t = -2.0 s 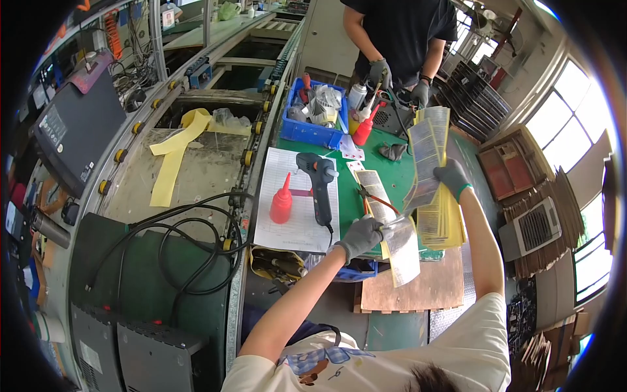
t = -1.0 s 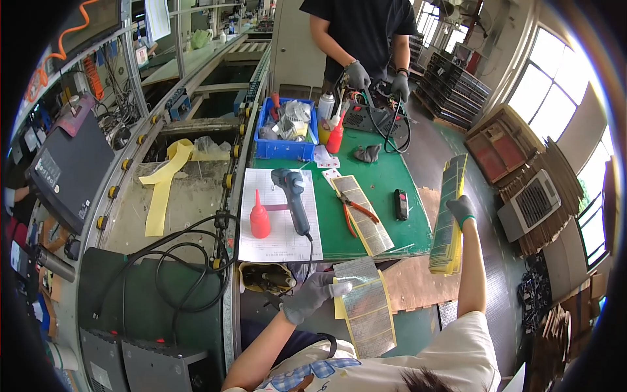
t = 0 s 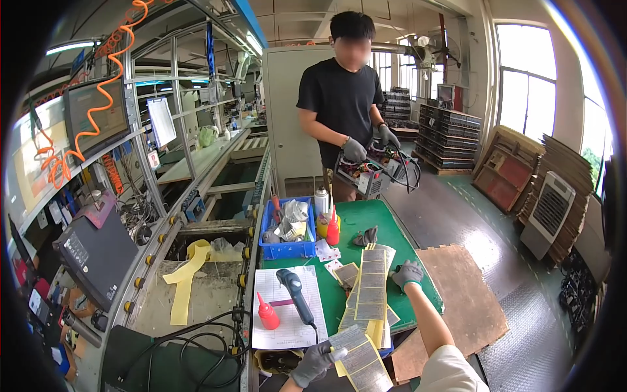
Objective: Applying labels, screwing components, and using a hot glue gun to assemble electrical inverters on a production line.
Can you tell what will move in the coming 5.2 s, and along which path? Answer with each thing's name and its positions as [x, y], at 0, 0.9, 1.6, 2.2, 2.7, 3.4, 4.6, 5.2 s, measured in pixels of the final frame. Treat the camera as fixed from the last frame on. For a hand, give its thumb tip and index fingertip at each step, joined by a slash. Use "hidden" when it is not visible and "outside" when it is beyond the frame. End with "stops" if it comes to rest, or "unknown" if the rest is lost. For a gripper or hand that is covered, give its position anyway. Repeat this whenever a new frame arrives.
short yellow-backed silver label strip: [361, 361] [359, 337] [361, 339] [324, 358] outside outside outside outside
small black handheld device: [397, 273] [416, 212] [429, 205] [408, 289] hidden hidden hidden hidden
left hand: [343, 352]/[347, 345] [342, 328]/[344, 328] [343, 330]/[344, 330] [301, 359]/[306, 355] outside unknown
right hand: [393, 275]/[407, 267] [417, 200]/[412, 205] [427, 193]/[424, 200] [404, 262]/[408, 256] outside outside outside outside

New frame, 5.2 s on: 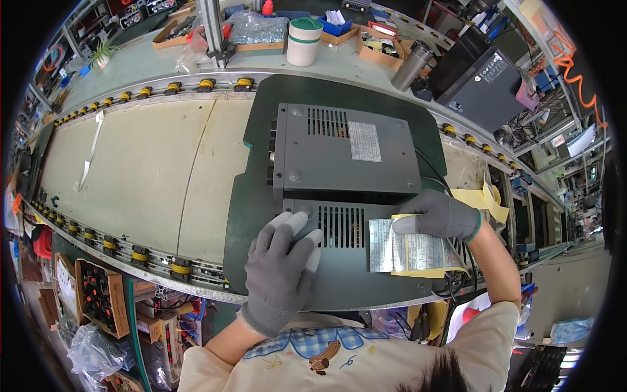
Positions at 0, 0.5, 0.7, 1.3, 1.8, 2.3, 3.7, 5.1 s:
short yellow-backed silver label strip: [417, 248] [415, 248] [414, 247] [414, 249] [414, 252] [414, 246] [423, 217] [150, 203]
left hand: [311, 256]/[316, 235] [311, 256]/[315, 235] [311, 256]/[315, 236] [310, 257]/[314, 237] [312, 257]/[317, 236] [310, 257]/[316, 237] [385, 299]/[384, 235] [201, 181]/[204, 170]
right hand: [398, 231]/[398, 226] [394, 230]/[395, 227] [394, 230]/[395, 227] [393, 230]/[398, 228] [395, 234]/[396, 229] [393, 229]/[396, 227] [449, 239]/[451, 222] [185, 235]/[184, 224]

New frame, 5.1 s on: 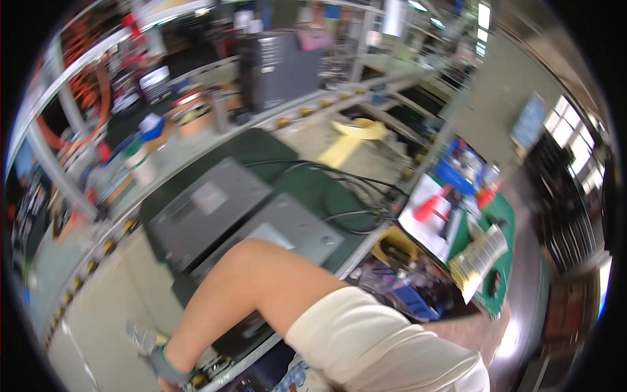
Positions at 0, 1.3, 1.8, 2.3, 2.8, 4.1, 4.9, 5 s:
short yellow-backed silver label strip: [145, 338] hidden hidden hidden hidden [163, 319] stops
stack of yellow-backed silver label sheets: [478, 261] [486, 276] [509, 283] [503, 285] hidden [301, 142] [153, 284] [156, 274]
left hand: [168, 299]/[164, 290] [484, 286]/[479, 276] [481, 285]/[485, 276] [467, 285]/[460, 283] [469, 286]/[468, 291] [357, 336]/[366, 318] [187, 379]/[183, 370] [185, 375]/[181, 367]
right hand: [186, 345]/[180, 338] [495, 270]/[487, 276] [520, 280]/[512, 276] [515, 288]/[508, 281] unknown

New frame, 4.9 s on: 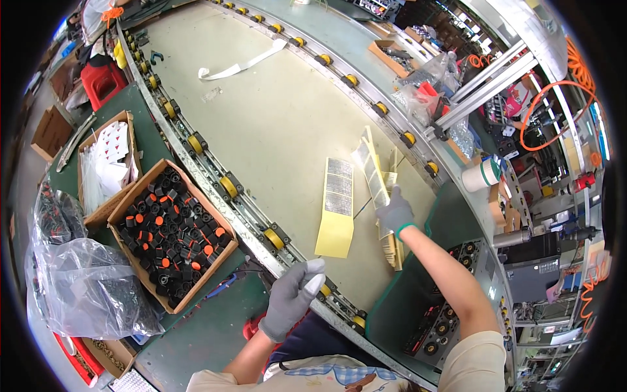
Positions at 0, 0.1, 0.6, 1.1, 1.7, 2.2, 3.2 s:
stack of yellow-backed silver label sheets: [380, 196] [389, 198] [409, 201] [392, 201] [293, 181] [291, 172] [294, 174]
gray metal inverter: [487, 274] [487, 274] [487, 274] [487, 274] [487, 274] [487, 274] [468, 278]
left hand: [320, 279]/[319, 265] [324, 276]/[322, 261] [330, 271]/[325, 259] [348, 265]/[342, 242] [346, 285]/[347, 267] [311, 198]/[281, 172] [466, 226]/[447, 239]
right hand: [380, 209]/[397, 187] [389, 209]/[406, 190] [406, 205]/[410, 194] [394, 199]/[394, 190] [323, 174]/[331, 163] [536, 297]/[538, 279] [493, 294]/[473, 290]

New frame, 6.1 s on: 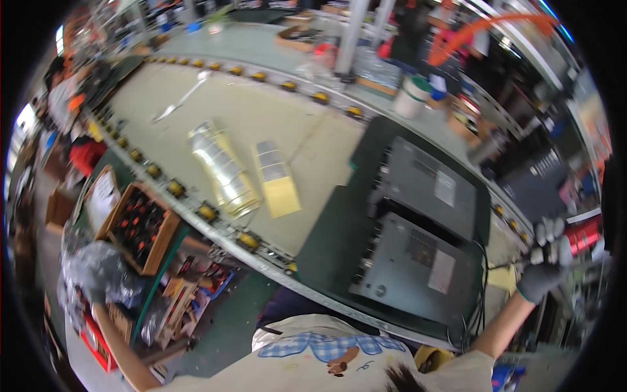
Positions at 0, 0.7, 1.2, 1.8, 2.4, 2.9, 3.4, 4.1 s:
red pneumatic screwdriver: [573, 241] [568, 263] [566, 232] [555, 219] [538, 225] [549, 200] [536, 177] [533, 175]
left hand: [100, 271]/[90, 261] [84, 276]/[85, 273] [444, 202]/[446, 215] [456, 202]/[456, 219] [457, 190]/[456, 200] [439, 192]/[443, 190] [433, 186]/[437, 189] [439, 189]/[441, 190]
right hand: [562, 244]/[559, 226] [577, 267]/[575, 232] [576, 232]/[574, 203] [562, 223]/[558, 195] [537, 215]/[561, 195] [534, 192]/[537, 175] [521, 172]/[522, 157] [509, 173]/[512, 160]

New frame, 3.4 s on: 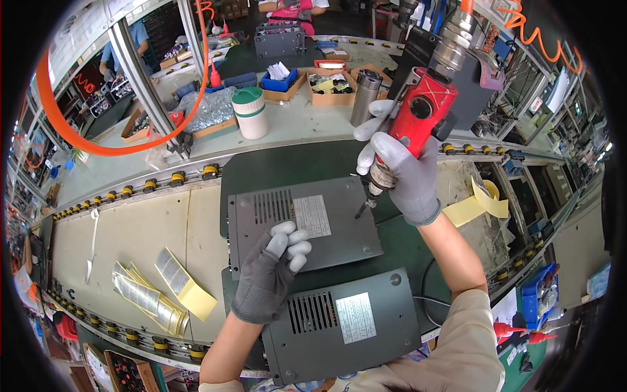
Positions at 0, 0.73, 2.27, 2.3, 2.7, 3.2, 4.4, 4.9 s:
red pneumatic screwdriver: [414, 118] [407, 118] [265, 210] [261, 206] [231, 194] [212, 199] [217, 137] [212, 137]
left hand: [276, 236]/[290, 228] [283, 238]/[295, 226] [239, 272]/[267, 287] [238, 273]/[266, 287] [228, 272]/[260, 286] [225, 271]/[256, 277] [216, 280]/[230, 274] [218, 290]/[229, 281]
right hand: [378, 137]/[373, 107] [363, 150]/[360, 123] [234, 239]/[190, 105] [229, 238]/[189, 105] [200, 225]/[189, 119] [205, 223]/[176, 129] [195, 176]/[193, 151] [189, 179]/[189, 160]

